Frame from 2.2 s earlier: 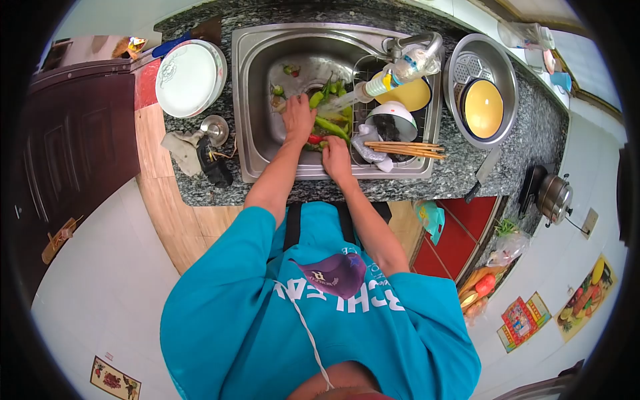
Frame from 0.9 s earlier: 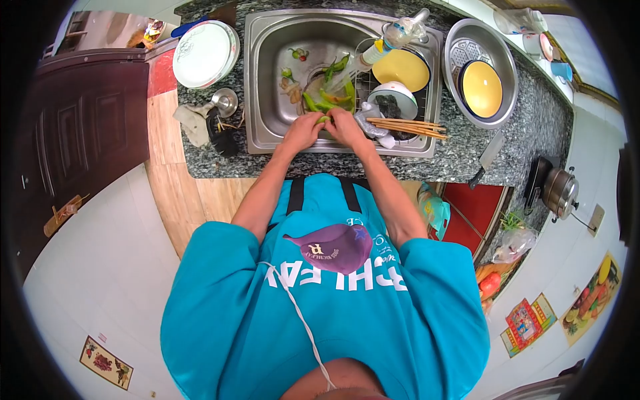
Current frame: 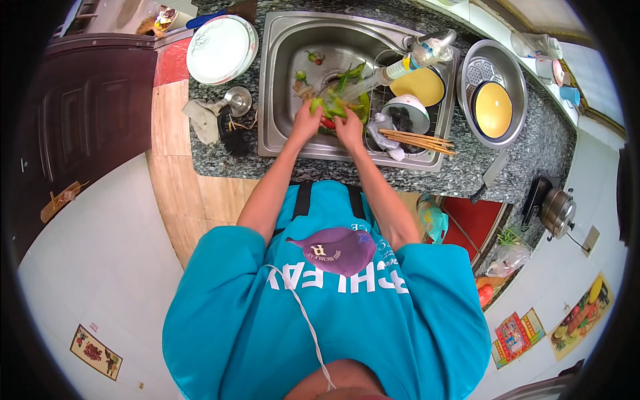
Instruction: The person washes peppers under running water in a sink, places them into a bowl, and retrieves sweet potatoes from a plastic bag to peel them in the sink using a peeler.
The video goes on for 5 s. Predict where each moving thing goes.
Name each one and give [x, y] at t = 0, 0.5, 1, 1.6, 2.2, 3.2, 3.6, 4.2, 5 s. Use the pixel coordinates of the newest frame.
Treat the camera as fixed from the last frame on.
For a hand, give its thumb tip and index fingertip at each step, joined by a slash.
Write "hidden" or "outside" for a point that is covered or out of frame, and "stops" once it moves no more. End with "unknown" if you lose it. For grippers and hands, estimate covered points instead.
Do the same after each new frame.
bunch of green peppers: [335, 108] [352, 101] [348, 104] [342, 109] [339, 118] [338, 112] [339, 112] [336, 114] [336, 106]
left hand: [322, 107]/[320, 103] [345, 104]/[342, 95] [353, 104]/[350, 95] [331, 90]/[332, 86] [335, 113]/[334, 107] [333, 129]/[335, 122] [330, 127]/[329, 120] [326, 131]/[328, 122] [309, 115]/[304, 115]
right hand: [334, 118]/[343, 109] [347, 118]/[349, 105] [347, 120]/[349, 112] [352, 120]/[352, 114] [337, 107]/[341, 99] [340, 124]/[345, 122] [349, 120]/[351, 112] [339, 121]/[342, 119] [322, 112]/[337, 98]

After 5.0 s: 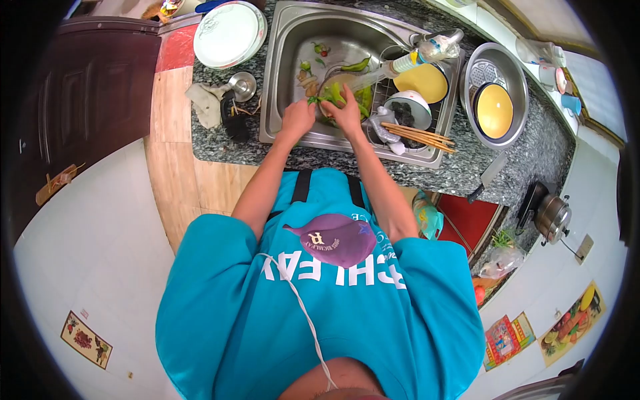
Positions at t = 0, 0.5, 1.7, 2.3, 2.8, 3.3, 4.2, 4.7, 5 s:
left hand: [312, 104]/[307, 104] [342, 89]/[343, 81] [329, 120]/[331, 108] [331, 129]/[333, 114] [331, 131]/[334, 118] [330, 127]/[326, 123] [342, 107]/[338, 94] [337, 107]/[337, 98] [326, 102]/[329, 101]
right hand: [326, 101]/[341, 89] [348, 123]/[354, 113] [342, 121]/[347, 117] [343, 120]/[345, 116] [338, 123]/[343, 117] [333, 118]/[341, 117] [351, 106]/[359, 93] [350, 110]/[359, 99] [342, 115]/[349, 106]

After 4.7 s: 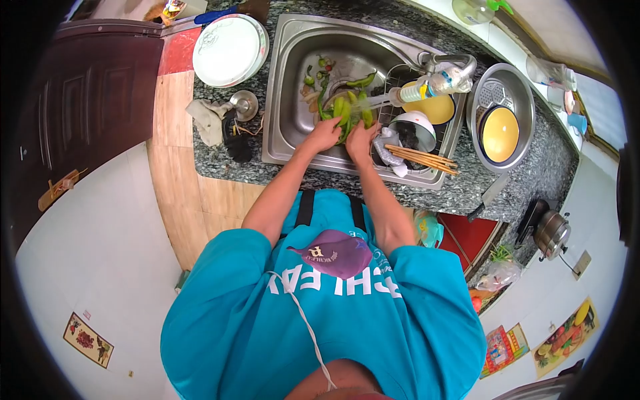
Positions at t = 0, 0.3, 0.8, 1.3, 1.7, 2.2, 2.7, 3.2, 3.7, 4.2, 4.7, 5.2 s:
bunch of green peppers: [348, 111] [346, 115] [350, 117] [339, 122] [343, 124] [345, 124] [341, 124] [336, 122] [349, 117] [358, 120] stops
left hand: [341, 127]/[341, 117] [330, 122]/[332, 120] [347, 118]/[347, 115] [325, 142]/[328, 131] [335, 148]/[336, 139] [335, 152]/[338, 144] [330, 151]/[331, 145] [317, 128]/[317, 131] [321, 106]/[319, 96] [333, 124]/[337, 119] [324, 123]/[325, 119] [342, 129]/[348, 121]
right hand: [354, 129]/[363, 117] [345, 136]/[352, 127] [340, 144]/[343, 132] [342, 129]/[344, 131] [344, 141]/[343, 138] [336, 151]/[342, 146] [336, 146]/[337, 145] [340, 109]/[342, 104] [334, 138]/[334, 120] [346, 135]/[352, 120] [346, 138]/[352, 122] [351, 143]/[353, 134]

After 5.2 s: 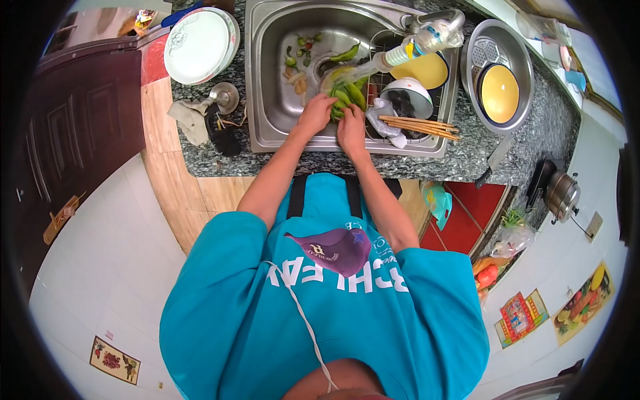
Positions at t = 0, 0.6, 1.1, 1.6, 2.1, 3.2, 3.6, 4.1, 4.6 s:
yellow bowl with brown rim: [346, 92] [346, 92] [346, 92] [346, 92] [346, 92] [311, 98] [296, 102] [299, 105] [318, 99]
bunch of green peppers: [346, 98] [347, 96] [337, 96] [336, 95] [331, 94] [308, 93] [298, 97] [295, 101] [319, 97]
left hand: [331, 105]/[336, 97] [321, 109]/[319, 102] [313, 108]/[312, 112] [310, 110]/[310, 109] [319, 102]/[317, 99] [298, 112]/[297, 104] [293, 121]/[281, 105] [288, 128]/[287, 118] [303, 119]/[305, 111]
right hand: [343, 119]/[344, 109] [339, 121]/[340, 105] [329, 122]/[331, 117] [319, 124]/[321, 119] [332, 111]/[337, 85] [299, 110]/[304, 85] [285, 111]/[292, 84] [290, 123]/[285, 97] [359, 112]/[356, 103]

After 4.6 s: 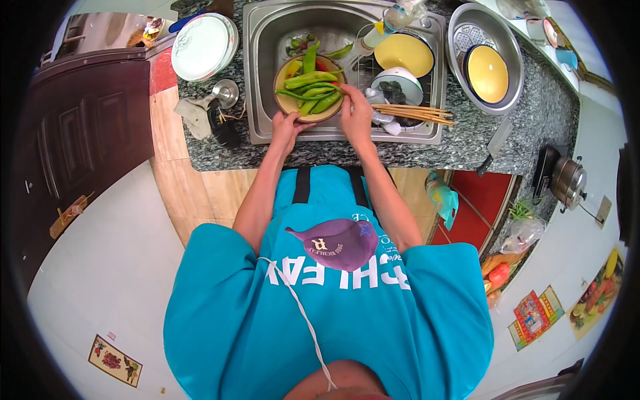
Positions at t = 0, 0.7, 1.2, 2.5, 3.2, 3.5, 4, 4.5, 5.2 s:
yellow bowl with brown rim: [310, 89] [339, 82] [335, 81] [329, 92] [329, 95] [318, 98] [320, 95] [324, 91] [327, 92]
bunch of green peppers: [312, 89] [341, 85] [338, 84] [335, 91] [329, 92] [316, 95] [319, 96] [327, 93] [327, 94]
left hand: [298, 110]/[300, 103] [321, 103]/[323, 97] [318, 104]/[319, 96] [312, 112]/[314, 105] [314, 116]/[315, 107] [306, 113]/[301, 97] [309, 116]/[310, 108] [312, 114]/[313, 105] [314, 113]/[315, 106]
right hand: [348, 96]/[344, 88] [384, 70]/[386, 60] [389, 46]/[383, 32] [373, 86]/[374, 82] [329, 109]/[339, 82] [313, 113]/[326, 80] [341, 97]/[336, 83] [350, 82]/[346, 73] [340, 85]/[347, 80]

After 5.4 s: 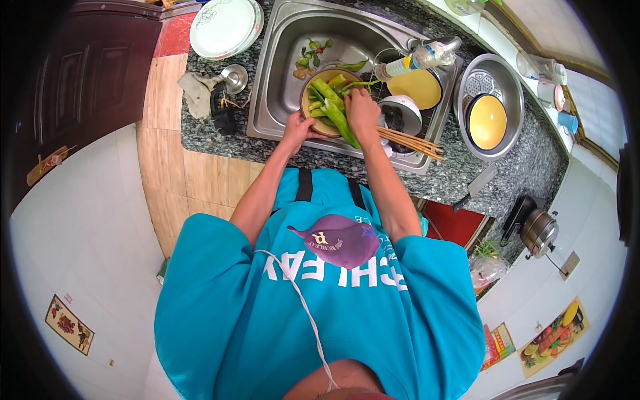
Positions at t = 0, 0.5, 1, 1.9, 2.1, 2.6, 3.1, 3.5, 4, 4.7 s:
yellow bowl with brown rim: [333, 103] [332, 104] [332, 105] [327, 100] [324, 101] [312, 90] [318, 92] [299, 100] [321, 95] [323, 93]
bunch of green peppers: [332, 104] [330, 106] [331, 108] [327, 100] [319, 98] [311, 94] [323, 99] [292, 97] [320, 96] [322, 94]
left hand: [316, 120]/[318, 113] [312, 121]/[315, 114] [312, 122]/[315, 114] [309, 118]/[311, 111] [307, 118]/[309, 111] [305, 113]/[294, 96] [319, 119]/[298, 92] [288, 120]/[288, 109] [302, 103]/[307, 97] [301, 90]/[292, 81]
right hand: [346, 98]/[354, 96] [339, 97]/[344, 99] [337, 101]/[340, 106] [359, 89]/[357, 88] [319, 112]/[331, 87] [300, 112]/[322, 78] [303, 110]/[331, 77] [289, 111]/[302, 82] [340, 91]/[339, 84] [345, 74]/[350, 64]

